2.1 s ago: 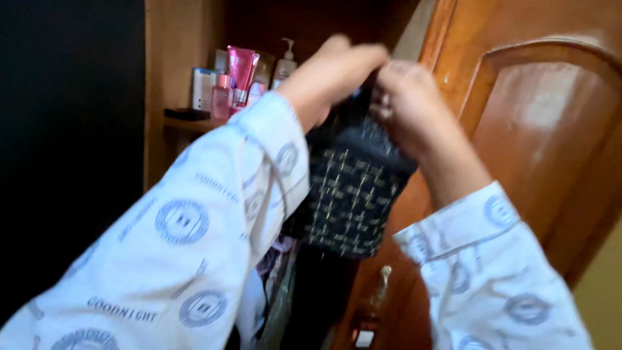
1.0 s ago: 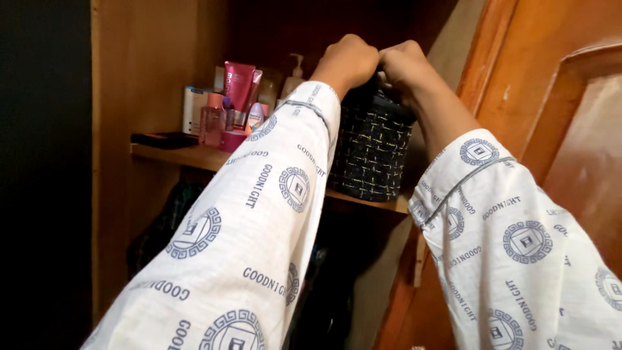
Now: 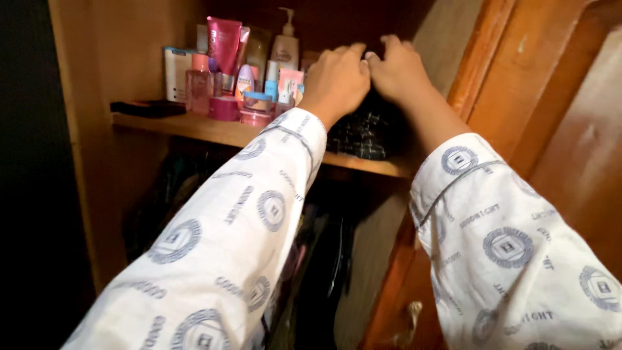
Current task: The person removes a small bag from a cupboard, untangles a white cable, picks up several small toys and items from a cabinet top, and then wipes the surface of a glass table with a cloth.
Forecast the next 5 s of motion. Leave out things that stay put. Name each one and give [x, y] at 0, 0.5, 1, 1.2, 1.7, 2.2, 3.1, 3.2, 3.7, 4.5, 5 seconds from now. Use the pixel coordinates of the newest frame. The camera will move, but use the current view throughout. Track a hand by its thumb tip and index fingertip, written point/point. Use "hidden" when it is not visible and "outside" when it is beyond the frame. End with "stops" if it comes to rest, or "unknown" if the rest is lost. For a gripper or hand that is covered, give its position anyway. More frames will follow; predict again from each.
small black tweed bag: [364, 124] [351, 147] [351, 147] [351, 147] [351, 147] [351, 147] hidden hidden hidden hidden hidden
mirrored wooden cupboard door: [34, 175] [34, 175] [34, 175] [34, 175] outside outside [230, 286] [237, 278] [267, 248] [279, 233] [287, 238]
small wooden turn latch: [422, 228] [422, 228] [422, 228] [422, 228] [422, 228] [422, 228] [422, 228] [422, 228] [434, 231] [440, 201] [438, 224]
left hand: [363, 62]/[361, 51] [349, 151]/[364, 94] [331, 329]/[354, 214] outside/[290, 335] unknown
right hand: [371, 53]/[386, 35] [365, 121]/[376, 72] [352, 258]/[366, 168] outside/[309, 256] unknown

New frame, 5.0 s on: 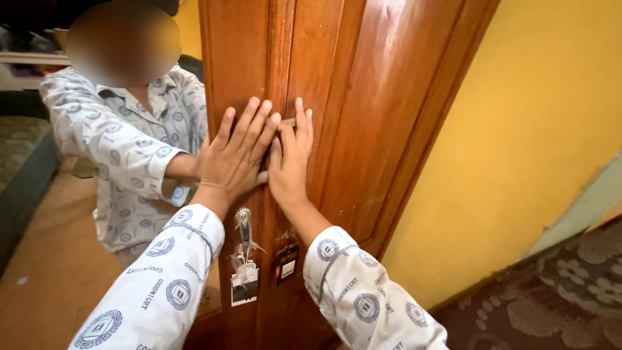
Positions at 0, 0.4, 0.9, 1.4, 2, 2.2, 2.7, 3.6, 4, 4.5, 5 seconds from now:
small wooden turn latch: [288, 122] [269, 124] hidden hidden hidden hidden hidden hidden hidden hidden hidden
left hand: [273, 156]/[272, 112] [305, 160]/[317, 123] [499, 305]/[533, 276] outside unknown
right hand: [277, 138]/[273, 120] [312, 152]/[325, 121] [510, 302]/[556, 281] unknown

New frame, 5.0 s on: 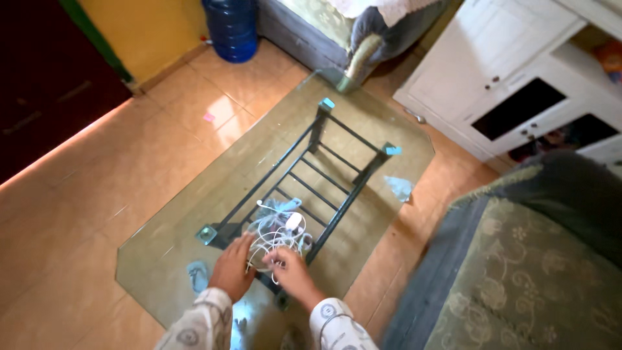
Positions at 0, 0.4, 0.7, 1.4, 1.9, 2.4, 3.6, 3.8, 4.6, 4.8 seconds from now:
tangled white cables: [275, 241] [275, 219] [278, 204] [288, 191] [296, 187] [285, 181] [307, 196] [307, 183] [309, 184] [301, 184]
left hand: [253, 267]/[251, 234] [262, 193]/[262, 199] [214, 152]/[217, 168] [188, 114]/[202, 144] [134, 114]/[131, 139] [237, 183]/[242, 156] [236, 166]/[232, 151] [234, 172]/[209, 134] [280, 187]/[292, 166] [274, 180]/[288, 166]
right hand: [269, 264]/[266, 259] [305, 212]/[300, 213] [341, 215]/[334, 215] [369, 194]/[362, 194] [396, 197]/[386, 194] [318, 144]/[298, 153] [312, 186]/[315, 178] [337, 172]/[330, 171] [318, 191]/[311, 175] [331, 171]/[340, 149]

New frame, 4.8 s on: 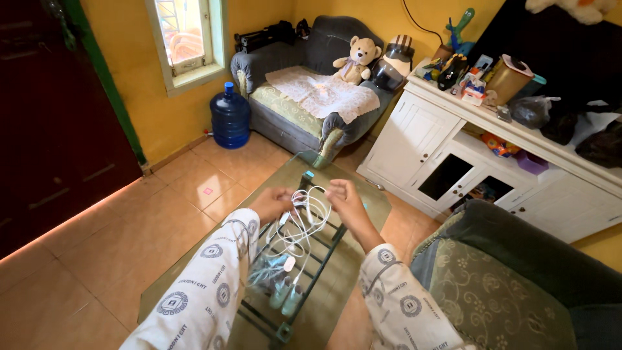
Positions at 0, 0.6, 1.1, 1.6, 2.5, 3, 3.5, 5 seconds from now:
tangled white cables: [306, 214] [297, 217] [294, 209] [312, 207] [313, 210] [322, 212] [322, 209] [319, 208]
left hand: [295, 204]/[301, 198] [298, 199]/[303, 193] [290, 210]/[296, 195] [300, 200]/[299, 200] [301, 205]/[299, 218] [309, 218]/[313, 223] [301, 223]/[308, 219] [295, 206]/[294, 209]
right hand: [327, 194]/[331, 184] [306, 208]/[313, 200] [332, 178]/[329, 182] [370, 145]/[362, 149] [375, 135]/[371, 125] [404, 125]/[407, 121] [414, 117]/[415, 111] [371, 139]/[367, 132]

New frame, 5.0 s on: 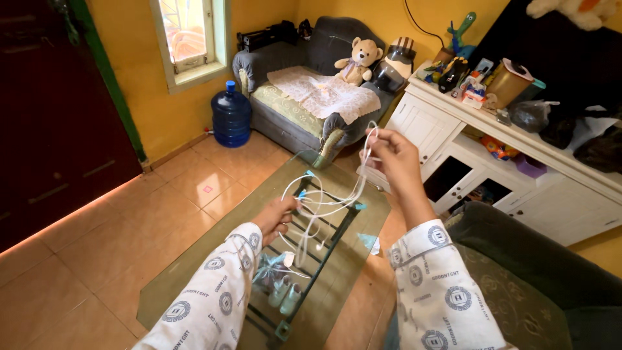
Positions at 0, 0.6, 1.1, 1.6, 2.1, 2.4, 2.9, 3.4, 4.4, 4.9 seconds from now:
tangled white cables: [321, 206] [322, 207] [350, 215] [325, 190] [304, 179] [305, 160] [321, 193] [320, 199] [283, 184] [313, 179]
left hand: [297, 204]/[296, 207] [286, 215]/[285, 216] [283, 173]/[282, 169] [335, 168]/[330, 176] [289, 136]/[286, 154] [271, 149]/[270, 161] [330, 171]/[328, 177] [334, 168]/[333, 181] [287, 144]/[279, 158] [323, 144]/[325, 161]
right hand: [374, 138]/[370, 132] [408, 127]/[400, 128] [390, 135]/[378, 136] [363, 152]/[348, 146] [368, 174]/[369, 178] [384, 172]/[381, 180] [365, 153]/[354, 156] [345, 173]/[364, 161] [400, 184]/[391, 179] [330, 199]/[331, 178]

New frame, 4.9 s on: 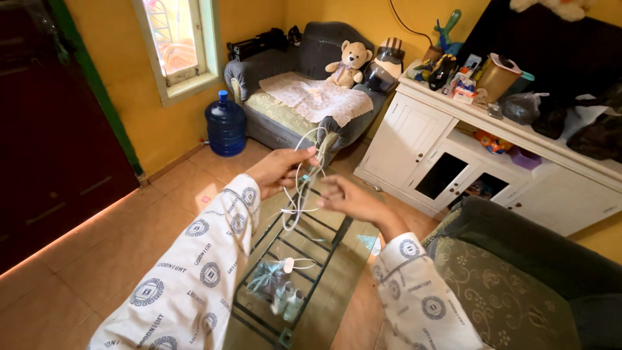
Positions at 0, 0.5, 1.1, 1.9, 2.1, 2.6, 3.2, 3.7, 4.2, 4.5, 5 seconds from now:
tangled white cables: [303, 185] [302, 182] [305, 193] [299, 198] [301, 204] [305, 208] [318, 195] [329, 193] [328, 218] [327, 219] [321, 208]
left hand: [311, 149]/[314, 166] [310, 149]/[313, 164] [293, 146]/[314, 144] [300, 148]/[317, 147] [303, 152]/[321, 152] [283, 151]/[295, 153] [257, 144]/[270, 148] [220, 144]/[240, 143] [241, 145]/[267, 135] [260, 142]/[286, 135] [251, 145]/[264, 135]
right hand: [322, 204]/[322, 183] [318, 178]/[318, 182] [355, 154]/[356, 140] [304, 186]/[304, 176] [312, 179]/[309, 181] [346, 170]/[337, 177] [420, 136]/[408, 138] [498, 149]/[487, 141] [443, 140]/[444, 137] [391, 145]/[396, 140] [389, 154]/[390, 141]

